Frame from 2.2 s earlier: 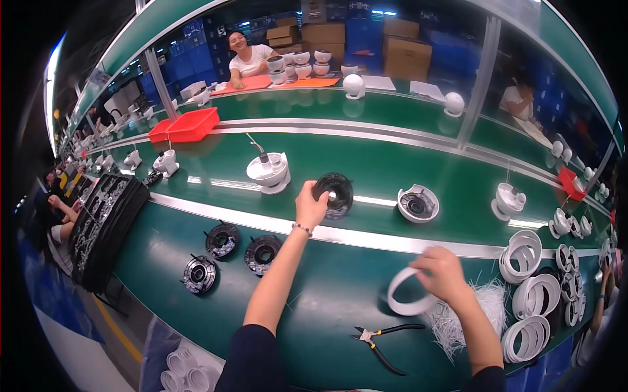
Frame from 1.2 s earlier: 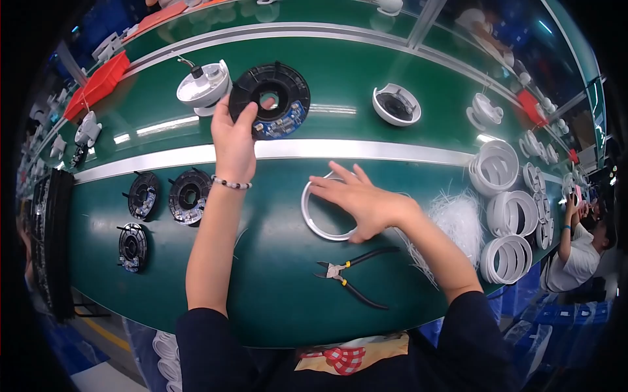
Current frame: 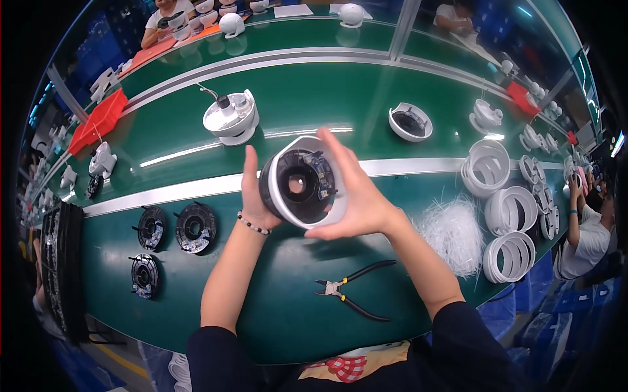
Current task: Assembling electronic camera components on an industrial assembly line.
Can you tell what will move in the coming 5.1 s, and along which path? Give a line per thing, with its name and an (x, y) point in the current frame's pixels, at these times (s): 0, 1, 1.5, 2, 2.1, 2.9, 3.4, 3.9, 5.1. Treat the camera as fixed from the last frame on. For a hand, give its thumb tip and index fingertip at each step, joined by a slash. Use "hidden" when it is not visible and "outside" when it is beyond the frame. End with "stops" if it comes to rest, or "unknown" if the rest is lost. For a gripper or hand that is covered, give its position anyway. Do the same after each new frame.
black disc with circuit board: (300, 183) (313, 184) (312, 177) (237, 137) (230, 137) (379, 126) stops
white plastic ring: (306, 182) (311, 183) (312, 179) (239, 137) (231, 137) (379, 126) stops
black and yellow cutting pliers: (344, 290) (344, 290) (344, 290) (344, 290) (344, 290) (404, 272) (408, 182) (406, 184) (373, 304)
white camera base with wires: (232, 118) (232, 118) (232, 118) (232, 118) (232, 118) (348, 121) (382, 202) (389, 204) (281, 111)
left hand: (246, 146)/(308, 148) (268, 149)/(320, 146) (271, 153)/(314, 136) (213, 131)/(223, 128) (205, 133)/(212, 131) (315, 135)/(310, 123) (338, 207)/(335, 180) (348, 210)/(344, 183) (262, 129)/(262, 116)
right hand: (313, 229)/(332, 127) (311, 224)/(344, 131) (303, 226)/(350, 141) (371, 313)/(368, 261) (366, 311)/(358, 261) (424, 294)/(402, 267) (440, 202)/(431, 170) (437, 191)/(432, 174) (402, 311)/(398, 287)

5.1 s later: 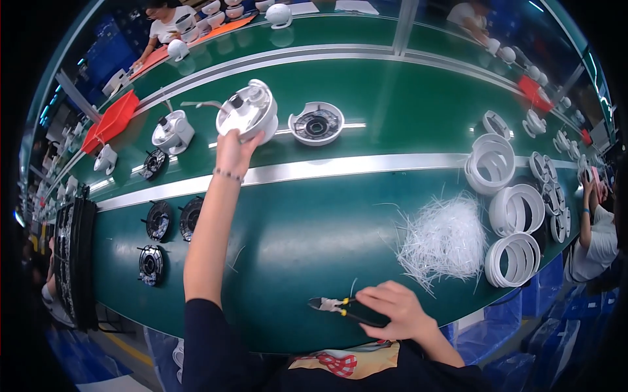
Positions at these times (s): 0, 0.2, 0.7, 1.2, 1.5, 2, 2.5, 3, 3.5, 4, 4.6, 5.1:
black and yellow cutting pliers: (343, 308) (316, 319) (322, 295) (295, 285) stops
white camera base with wires: (247, 114) (253, 117) (291, 106) stops
black disc with circuit board: (192, 219) (192, 219) (203, 214) (221, 188) (283, 192) (272, 204) (236, 204) (229, 201) (219, 225) (200, 236) (169, 229) (169, 229)
white plastic ring: (514, 260) (514, 260) (514, 260) (514, 260) (514, 260) (519, 262) (311, 210) (295, 215) (237, 206) (220, 208) (208, 201) (189, 218)
left hand: (243, 129)/(245, 115) (243, 122)/(250, 123) (200, 205)/(192, 185) (206, 181)/(200, 169) (263, 187)/(271, 177) (257, 206)/(261, 191) (234, 213)/(225, 202) (226, 212)/(217, 201) (218, 250)/(228, 206) (179, 214)/(215, 206) (151, 225)/(180, 199) (148, 220)/(181, 206)
right hand: (370, 320)/(365, 296) (341, 331)/(329, 308) (342, 314)/(331, 286) (318, 313)/(311, 282) (423, 279)/(439, 262) (548, 258)/(553, 253) (292, 239)/(280, 233) (287, 247)/(280, 176) (211, 240)/(242, 174) (190, 235)/(222, 178) (171, 232)/(202, 175) (169, 248)/(185, 191)

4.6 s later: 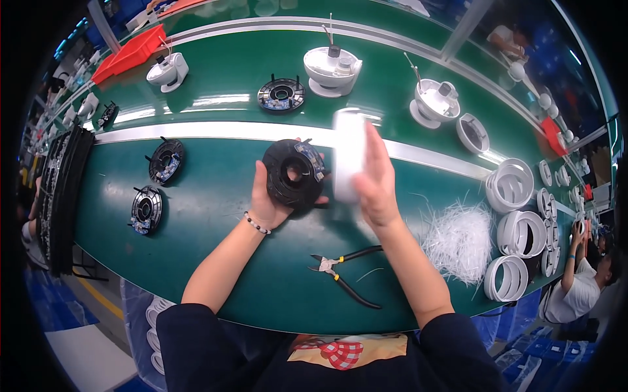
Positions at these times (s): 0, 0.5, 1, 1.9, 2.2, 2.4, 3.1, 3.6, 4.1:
black disc with circuit board: (293, 173) (283, 173) (266, 175) (232, 170) (221, 166) (210, 167) (190, 168) (203, 136) (205, 87)
white plastic ring: (349, 156) (290, 167) (270, 170) (233, 167) (221, 165) (208, 165) (189, 168) (202, 133) (206, 87)
left hand: (257, 160)/(300, 141) (240, 153)/(292, 150) (232, 145)/(278, 150) (194, 150)/(246, 145) (179, 154)/(232, 145) (171, 150)/(221, 143) (165, 163)/(202, 145) (172, 124)/(200, 116) (187, 74)/(186, 69)
right hand: (342, 179)/(363, 126) (273, 199)/(323, 133) (252, 201)/(299, 136) (216, 199)/(261, 133) (202, 198)/(251, 132) (191, 198)/(239, 130) (177, 200)/(216, 134) (178, 184)/(217, 122) (227, 287)/(217, 236)

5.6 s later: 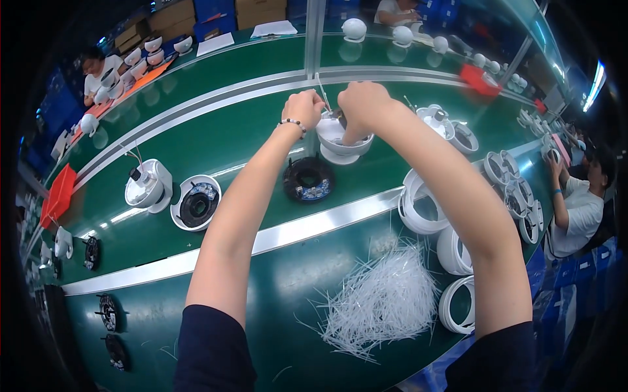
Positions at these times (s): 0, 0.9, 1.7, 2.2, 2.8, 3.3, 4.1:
black and yellow cutting pliers: (337, 116) (358, 103) (411, 77) (440, 84) (337, 380) (242, 321) (232, 95)
black disc with circuit board: (308, 180) (308, 180) (308, 180) (356, 168) (180, 280) (215, 331) (165, 345)
left hand: (322, 104)/(319, 105) (334, 99)/(330, 100) (365, 142)/(360, 152) (347, 163)/(334, 156) (170, 299)/(156, 271) (203, 332)/(200, 316) (209, 140)/(207, 136)
right hand: (354, 140)/(359, 118) (373, 121)/(374, 97) (428, 97)/(419, 69) (487, 141)/(463, 78) (443, 352)/(415, 318) (382, 316)/(333, 258) (269, 98)/(251, 76)

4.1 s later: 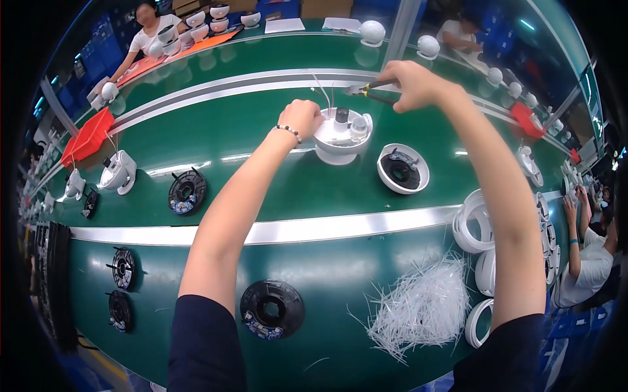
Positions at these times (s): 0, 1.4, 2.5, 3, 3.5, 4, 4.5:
black and yellow cutting pliers: (368, 90) (358, 87) (299, 389) (221, 391) outside outside outside
black disc with circuit board: (272, 310) (272, 310) (272, 310) (272, 310) (247, 303) (149, 343) (114, 362)
black disc with circuit board: (187, 191) (187, 191) (170, 269) (121, 306) stops
left hand: (320, 121)/(316, 117) (301, 93)/(302, 93) (156, 265)/(142, 232) (113, 283)/(109, 279) (234, 329)/(225, 301) (155, 347)/(140, 322) (136, 171)/(116, 162)
right hand: (399, 105)/(382, 79) (387, 102)/(373, 80) outside/(306, 380) outside/(227, 385) outside outside/(232, 390) outside/(242, 388)

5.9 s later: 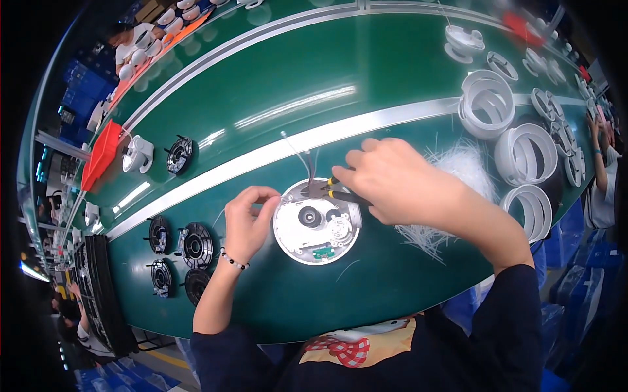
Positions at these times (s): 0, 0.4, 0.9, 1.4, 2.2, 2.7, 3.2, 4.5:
black and yellow cutting pliers: (332, 189) (483, 175) (331, 297) (307, 269) (335, 266) stops
white camera base with wires: (317, 221) (317, 221) (314, 212) (318, 62) (338, 60) stops
black disc with circuit board: (180, 155) (180, 155) (180, 155) (180, 155) (180, 155) (265, 127) (284, 127) (271, 168)
white plastic ring: (527, 154) (527, 154) (527, 154) (527, 154) (527, 164) (321, 203) (302, 220) (226, 185)
left hand: (275, 199)/(275, 194) (304, 166)/(307, 130) (286, 191)/(299, 190) (298, 62)/(304, 65) (192, 133)/(183, 129) (234, 137)/(224, 128) (246, 159)/(233, 152) (186, 183)/(207, 170)
right hand: (380, 195)/(349, 171) (478, 217)/(461, 144) (369, 316)/(342, 286) (343, 295)/(334, 261) (551, 172)/(552, 158) (303, 228)/(284, 197) (298, 255)/(296, 182) (214, 228)/(209, 151)

